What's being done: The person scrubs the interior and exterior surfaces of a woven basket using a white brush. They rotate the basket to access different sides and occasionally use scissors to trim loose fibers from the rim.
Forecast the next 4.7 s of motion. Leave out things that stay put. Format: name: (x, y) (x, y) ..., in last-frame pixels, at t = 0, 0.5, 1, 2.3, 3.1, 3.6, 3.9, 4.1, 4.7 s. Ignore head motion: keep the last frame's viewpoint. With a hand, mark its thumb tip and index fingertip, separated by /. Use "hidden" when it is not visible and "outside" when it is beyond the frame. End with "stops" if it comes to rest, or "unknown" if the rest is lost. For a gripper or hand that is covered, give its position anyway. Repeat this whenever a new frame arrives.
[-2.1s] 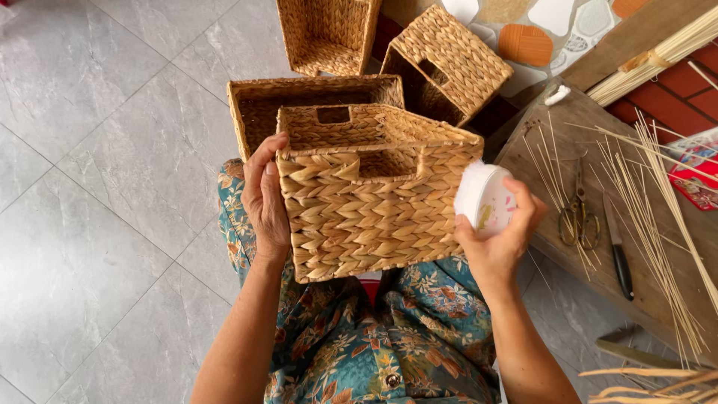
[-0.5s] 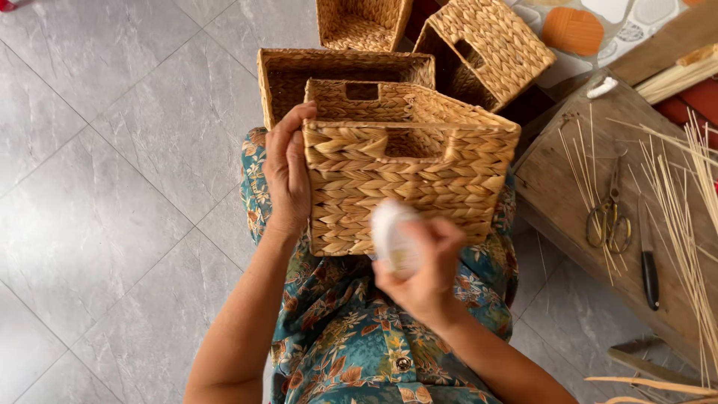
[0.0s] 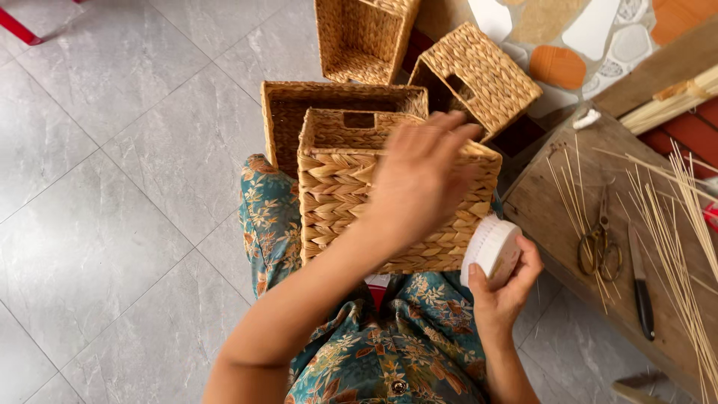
rectangular woven basket: (393, 193) (359, 196) (365, 202) (359, 196) (357, 197) (367, 194) (351, 192) (348, 197) (357, 189)
white oval scrub brush: (491, 252) (500, 257) (550, 212) (405, 171) (436, 159) (257, 221) (392, 189) (468, 185) (444, 210)
left hand: (468, 167)/(466, 131) (482, 176)/(450, 171) (140, 136)/(182, 169) (213, 148)/(228, 177) (210, 158)/(234, 151) (211, 157)/(240, 149) (217, 169)/(230, 151) (256, 169)/(258, 154) (256, 161)/(256, 158)
right hand: (473, 266)/(521, 239) (505, 262)/(526, 235) (570, 219)/(564, 190) (399, 192)/(420, 156) (419, 172)/(458, 140) (261, 243)/(255, 199) (380, 207)/(408, 170) (450, 196)/(489, 164) (427, 228)/(451, 194)

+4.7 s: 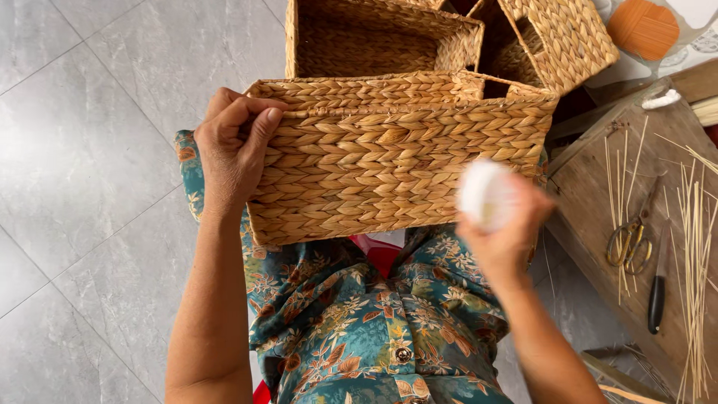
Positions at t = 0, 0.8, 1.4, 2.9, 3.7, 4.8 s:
rectangular woven basket: (395, 159) (395, 165) (393, 165) (397, 163) (396, 161) (375, 162)
white oval scrub brush: (487, 195) (547, 196) (542, 196) (388, 164) (355, 158) (465, 148)
left hand: (279, 110)/(279, 105) (278, 113)/(277, 109) (277, 113)/(275, 109) (274, 113)/(275, 110) (245, 99)/(267, 102) (216, 98)/(255, 98)
right hand: (461, 211)/(502, 179) (518, 205)/(581, 180) (510, 204)/(577, 181) (365, 185)/(410, 138) (342, 179)/(374, 128) (430, 161)/(483, 124)

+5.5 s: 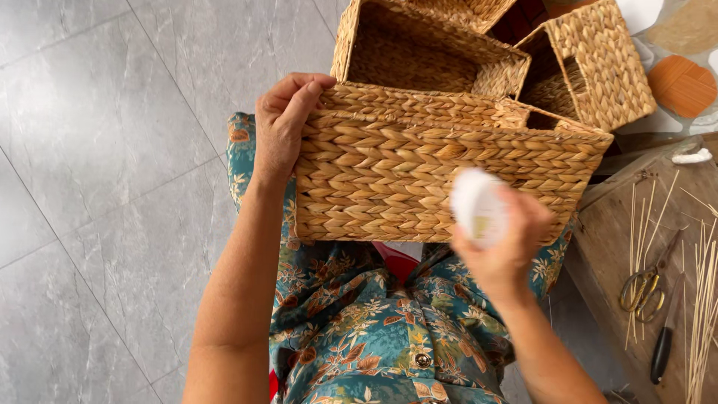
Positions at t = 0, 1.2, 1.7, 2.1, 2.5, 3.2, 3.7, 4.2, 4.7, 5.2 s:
white oval scrub brush: (480, 208) (393, 232) (590, 228) (453, 205) (550, 174) (592, 160) (561, 156) (349, 148) (517, 158) (319, 173)
left hand: (316, 85)/(331, 85) (306, 78)/(320, 82) (312, 79)/(324, 85) (307, 77)/(320, 83) (303, 76)/(318, 85) (301, 76)/(319, 84) (304, 77)/(323, 84) (293, 81)/(316, 87) (295, 81)/(319, 89) (286, 89)/(308, 94)
right hand: (460, 222)/(507, 190) (379, 256)/(407, 217) (549, 232)/(617, 214) (435, 217)/(483, 184) (511, 186)/(584, 160) (548, 165)/(634, 142) (526, 167)/(601, 140) (331, 174)/(369, 116) (475, 171)/(541, 134) (312, 199)/(323, 144)

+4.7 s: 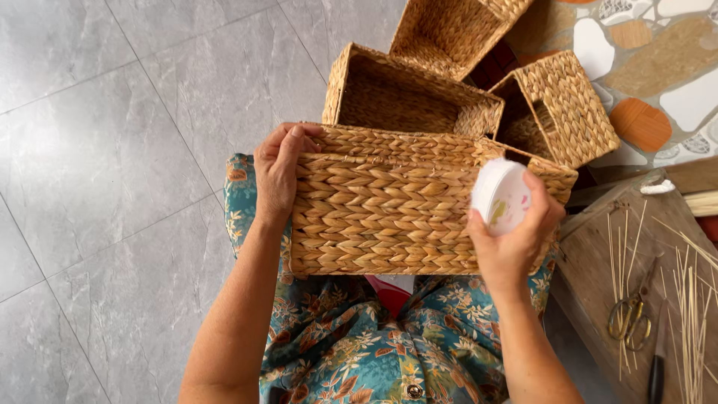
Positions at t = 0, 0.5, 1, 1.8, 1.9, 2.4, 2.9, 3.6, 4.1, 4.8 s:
white oval scrub brush: (501, 196) (318, 212) (440, 225) (442, 249) (386, 252) (442, 253) (363, 254) (441, 251) (456, 225) (484, 199)
right hand: (464, 207)/(521, 175) (311, 235)/(322, 185) (417, 236)/(463, 201) (422, 264)/(461, 228) (375, 266)/(395, 231) (429, 268)/(457, 236) (358, 276)/(372, 240) (419, 267)/(467, 236) (431, 239)/(484, 208) (456, 216)/(510, 184)

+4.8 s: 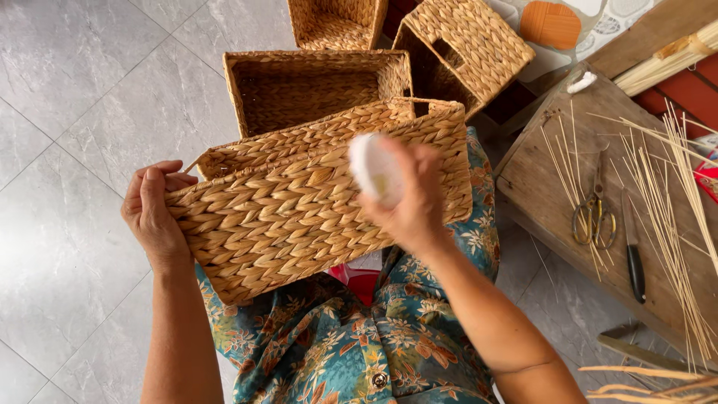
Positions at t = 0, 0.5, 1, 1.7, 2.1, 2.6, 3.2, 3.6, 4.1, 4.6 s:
rectangular woven basket: (325, 196) (324, 196) (324, 193) (328, 192) (327, 193) (323, 193) (329, 196) (339, 180) (338, 196) (396, 161)
white oval scrub brush: (377, 169) (342, 203) (389, 192) (368, 227) (372, 219) (267, 223) (474, 176) (475, 177) (556, 147) (498, 216)
left hand: (151, 166)/(175, 166) (152, 163)/(176, 163) (154, 162)/(180, 161) (151, 158)/(176, 156) (153, 162)/(180, 160) (151, 164)/(180, 161) (249, 147)/(238, 119) (443, 123)/(424, 125) (368, 65)/(362, 61) (219, 88)/(240, 124)
right hand: (363, 195)/(389, 148) (332, 219)/(358, 169) (372, 209)/(404, 169) (359, 243)/(384, 204) (358, 237)/(384, 198) (275, 241)/(263, 201) (453, 191)/(500, 155) (461, 186)/(504, 158) (517, 165)/(524, 141) (526, 199)/(511, 163)

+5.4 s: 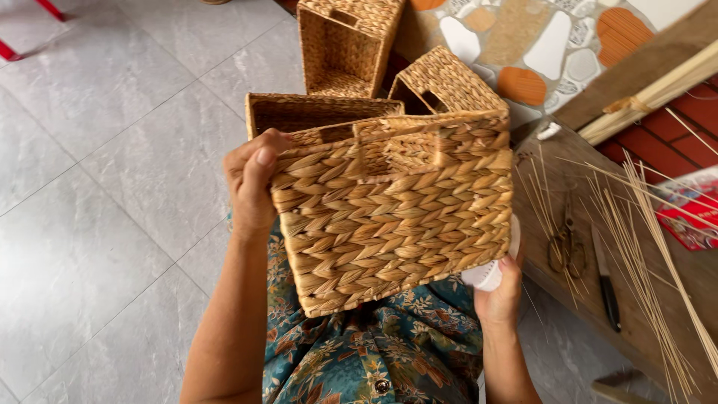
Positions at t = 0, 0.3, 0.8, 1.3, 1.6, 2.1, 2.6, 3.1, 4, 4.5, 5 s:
rectangular woven basket: (393, 211) (392, 215) (384, 207) (381, 201) (378, 208) (388, 203) (384, 203) (397, 167) (394, 176) (393, 189) (387, 188)
white oval scrub brush: (494, 264) (552, 224) (405, 221) (281, 260) (494, 166) (344, 271) (390, 264) (514, 212) (435, 230) (509, 182) (303, 204)
left hand: (268, 153)/(283, 169) (270, 165)/(271, 190) (261, 168)/(259, 190) (261, 162)/(258, 185) (256, 164)/(258, 185) (253, 155)/(259, 187) (252, 143)/(263, 176) (261, 86)/(266, 123) (271, 92)/(276, 128) (270, 120)/(269, 149) (260, 124)/(258, 155)
right hand: (507, 257)/(506, 224) (530, 241)/(596, 209) (385, 235)/(423, 192) (285, 281)/(290, 227) (451, 184)/(514, 141) (336, 302)/(349, 254) (379, 284)/(407, 240) (474, 226)/(538, 192) (414, 253)/(453, 201) (480, 201)/(530, 147) (305, 233)/(311, 165)

